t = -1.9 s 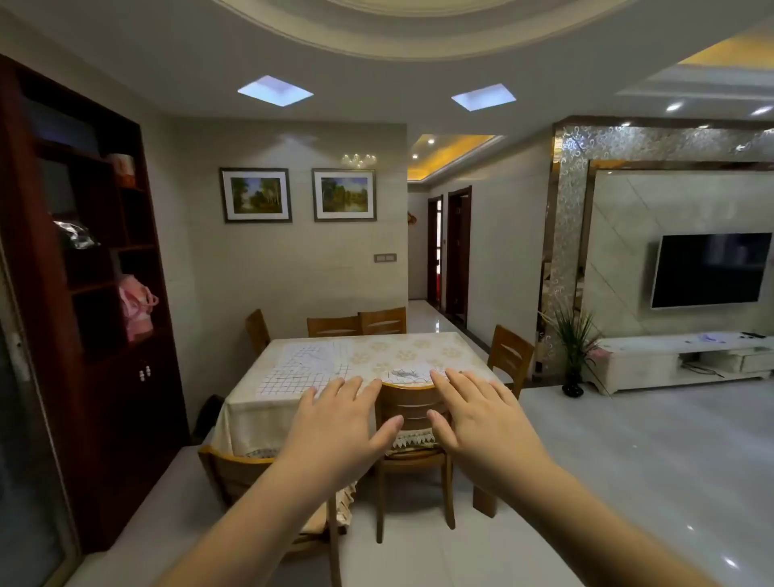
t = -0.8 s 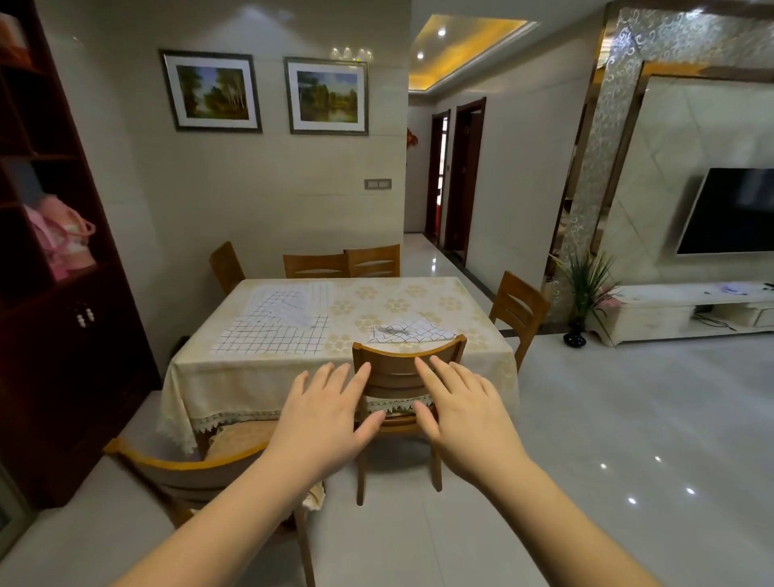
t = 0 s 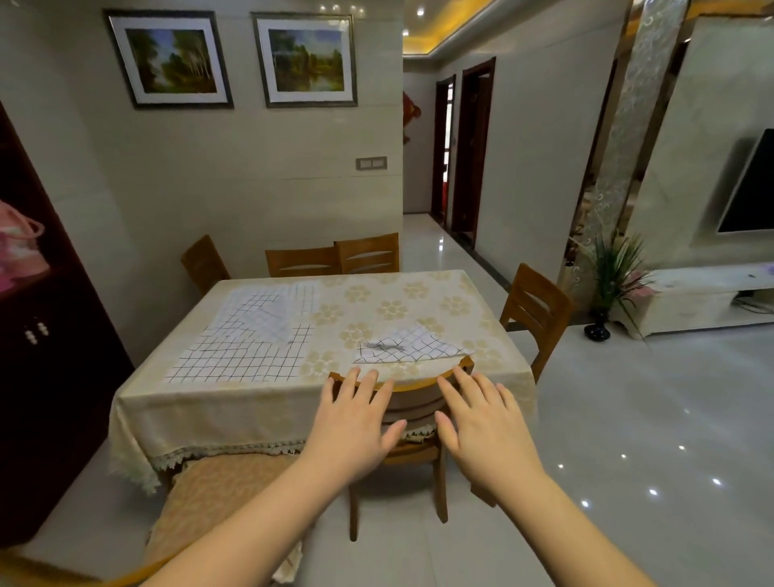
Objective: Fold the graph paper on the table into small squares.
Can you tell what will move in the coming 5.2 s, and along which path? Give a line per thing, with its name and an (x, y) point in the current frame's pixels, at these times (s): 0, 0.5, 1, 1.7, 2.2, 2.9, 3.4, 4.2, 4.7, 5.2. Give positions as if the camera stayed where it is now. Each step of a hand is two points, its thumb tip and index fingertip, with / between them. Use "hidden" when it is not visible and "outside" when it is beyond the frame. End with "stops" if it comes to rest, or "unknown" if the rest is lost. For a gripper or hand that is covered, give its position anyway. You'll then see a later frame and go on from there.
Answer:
white grid-patterned sheet: (410, 346) (410, 346) (410, 346) (410, 346) (410, 346) (414, 342) (395, 323) (395, 340) (393, 346) (393, 331)
left hand: (401, 423)/(381, 393) (413, 370)/(396, 356) (388, 335)/(380, 326) (395, 322)/(390, 317) (398, 341)/(396, 330) (398, 316)/(394, 323) (383, 289)/(380, 296) (352, 331)/(346, 328) (351, 353)/(340, 358) (349, 329)/(347, 325)
right hand: (441, 414)/(448, 395) (441, 363)/(444, 350) (409, 340)/(414, 338) (419, 329)/(422, 333) (426, 341)/(425, 331) (433, 343)/(440, 330) (418, 330)/(433, 318) (430, 323)/(436, 326) (428, 334)/(426, 333) (429, 322)/(428, 319)

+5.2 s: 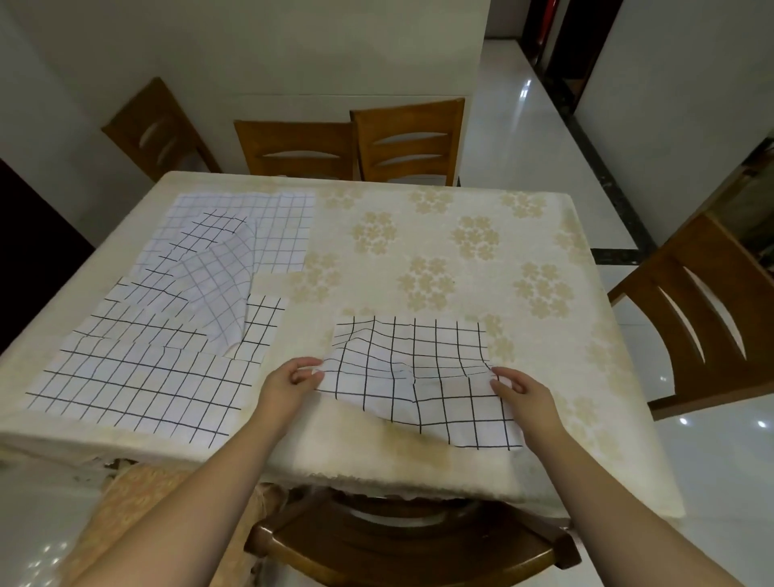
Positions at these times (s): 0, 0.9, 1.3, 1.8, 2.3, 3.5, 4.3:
white grid-patterned sheet: (414, 378) (391, 341) (375, 345) (366, 380) (397, 387) (410, 382) (404, 380)
left hand: (322, 375)/(321, 364) (279, 295)/(282, 289) (257, 291)/(260, 290) (258, 296)/(265, 284) (306, 318)/(320, 305) (337, 378)/(329, 384) (358, 354)/(356, 340)
right hand: (493, 383)/(492, 372) (521, 321)/(523, 315) (516, 329)/(515, 326) (511, 342)/(513, 337) (511, 358)/(502, 339) (405, 397)/(415, 373) (429, 407)/(439, 384)

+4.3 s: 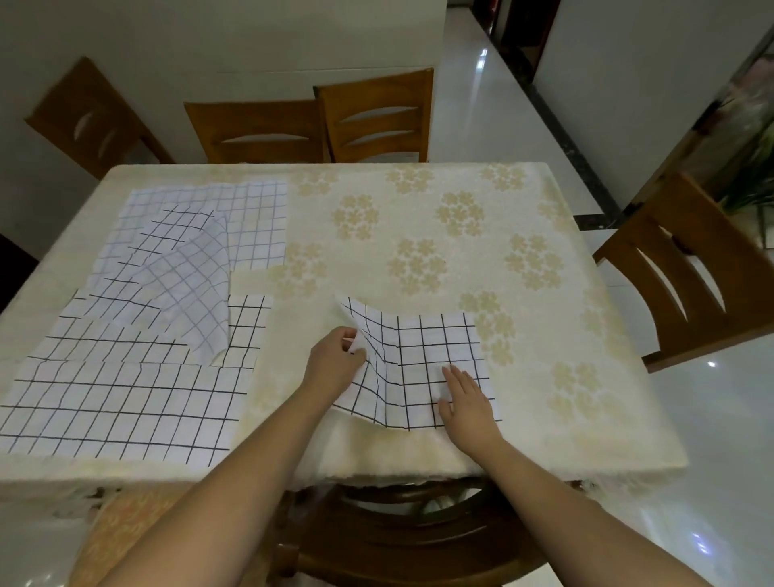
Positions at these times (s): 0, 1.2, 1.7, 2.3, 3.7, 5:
white grid-patterned sheet: (411, 369) (443, 372) (446, 370) (440, 363) (416, 375) (424, 406)
left hand: (362, 348)/(356, 333) (404, 369)/(395, 366) (408, 359)/(396, 355) (410, 351)/(409, 335) (370, 363)/(370, 358) (383, 391)/(376, 377)
right hand: (440, 394)/(445, 368) (473, 360)/(492, 350) (477, 356)/(491, 348) (492, 352)/(491, 351) (463, 362)/(464, 362) (475, 394)/(468, 392)

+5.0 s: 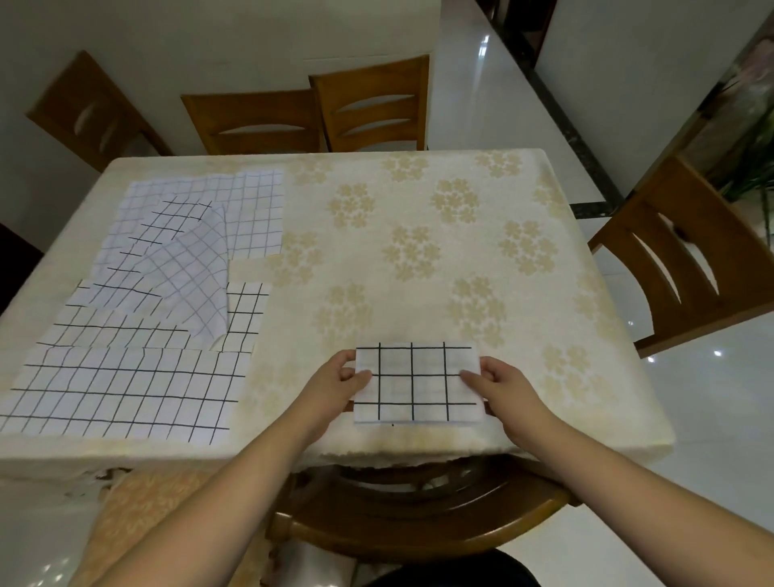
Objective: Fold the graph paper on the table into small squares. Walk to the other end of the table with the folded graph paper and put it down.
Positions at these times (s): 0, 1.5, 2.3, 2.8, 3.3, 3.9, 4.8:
white grid-patterned sheet: (414, 384) outside outside outside outside outside outside
left hand: (374, 369)/(368, 357) outside outside outside outside outside outside
right hand: (462, 371)/(456, 370) outside outside outside outside outside outside

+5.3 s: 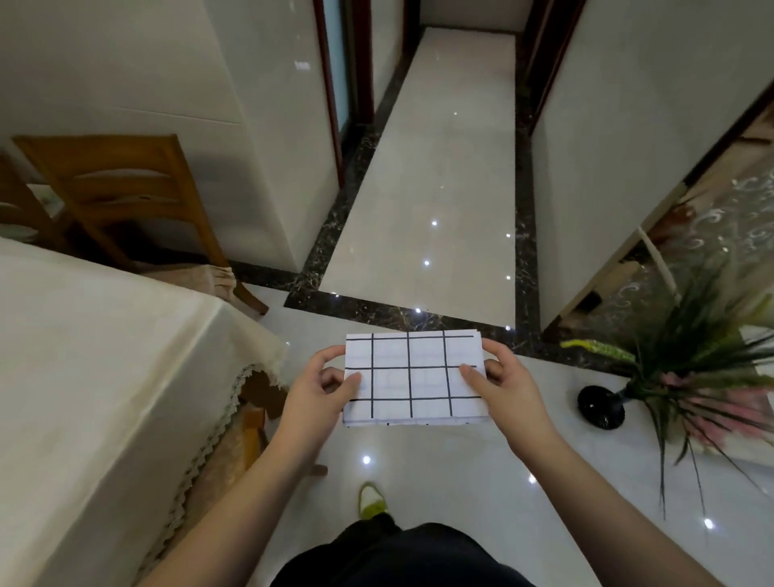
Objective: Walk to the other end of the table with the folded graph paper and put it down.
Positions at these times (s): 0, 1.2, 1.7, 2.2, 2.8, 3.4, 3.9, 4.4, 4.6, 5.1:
white grid-patterned sheet: (415, 378) (311, 211) (219, 222) (150, 247) (114, 280) (126, 307) stops
left hand: (360, 372)/(351, 343) (276, 228)/(263, 220) (188, 245)/(172, 242) (130, 279)/(115, 280) (124, 305)/(118, 311) (156, 319)/(153, 328) (136, 315)/(122, 342) (152, 311)/(136, 351) (152, 309)/(142, 353) (122, 310)/(108, 346)
right hand: (462, 365)/(468, 340) (333, 188)/(327, 176) (236, 198)/(228, 190) (155, 219)/(146, 217) (96, 265)/(89, 272) (94, 298)/(82, 310) (116, 314)/(110, 336) (112, 309)/(77, 329) (109, 307)/(70, 325) (87, 303)/(63, 324)

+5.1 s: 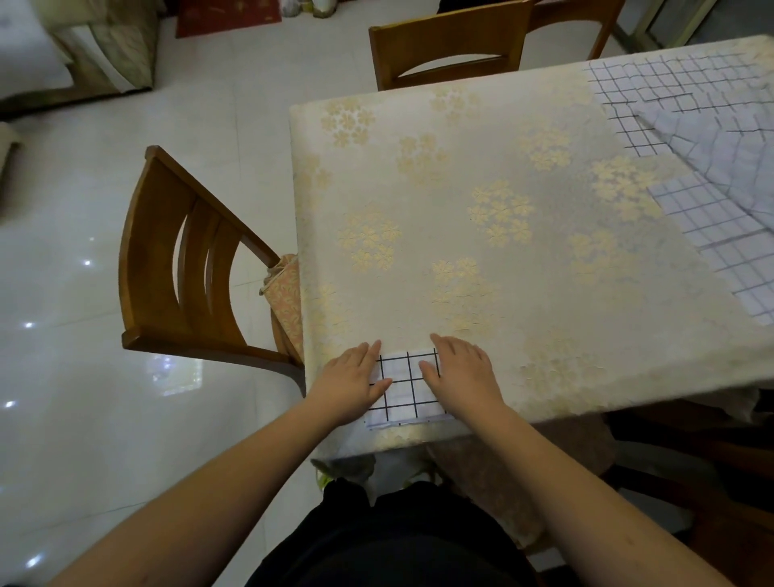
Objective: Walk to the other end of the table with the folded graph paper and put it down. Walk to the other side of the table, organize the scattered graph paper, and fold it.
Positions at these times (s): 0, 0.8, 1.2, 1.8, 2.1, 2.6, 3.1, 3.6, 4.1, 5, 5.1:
left hand: (389, 374)/(376, 337) (259, 451)/(261, 415) (109, 524)/(117, 468) (48, 464)/(58, 419) (31, 397)/(35, 360) outside outside outside outside/(17, 86) outside/(151, 7) outside
right hand: (423, 358)/(435, 330) (307, 438)/(319, 405) (165, 487)/(188, 444) (85, 445)/(115, 410) (49, 383)/(75, 353) outside/(16, 289) outside outside/(20, 161) (34, 101)/(64, 108) (146, 20)/(169, 39) (168, 9)/(190, 28)

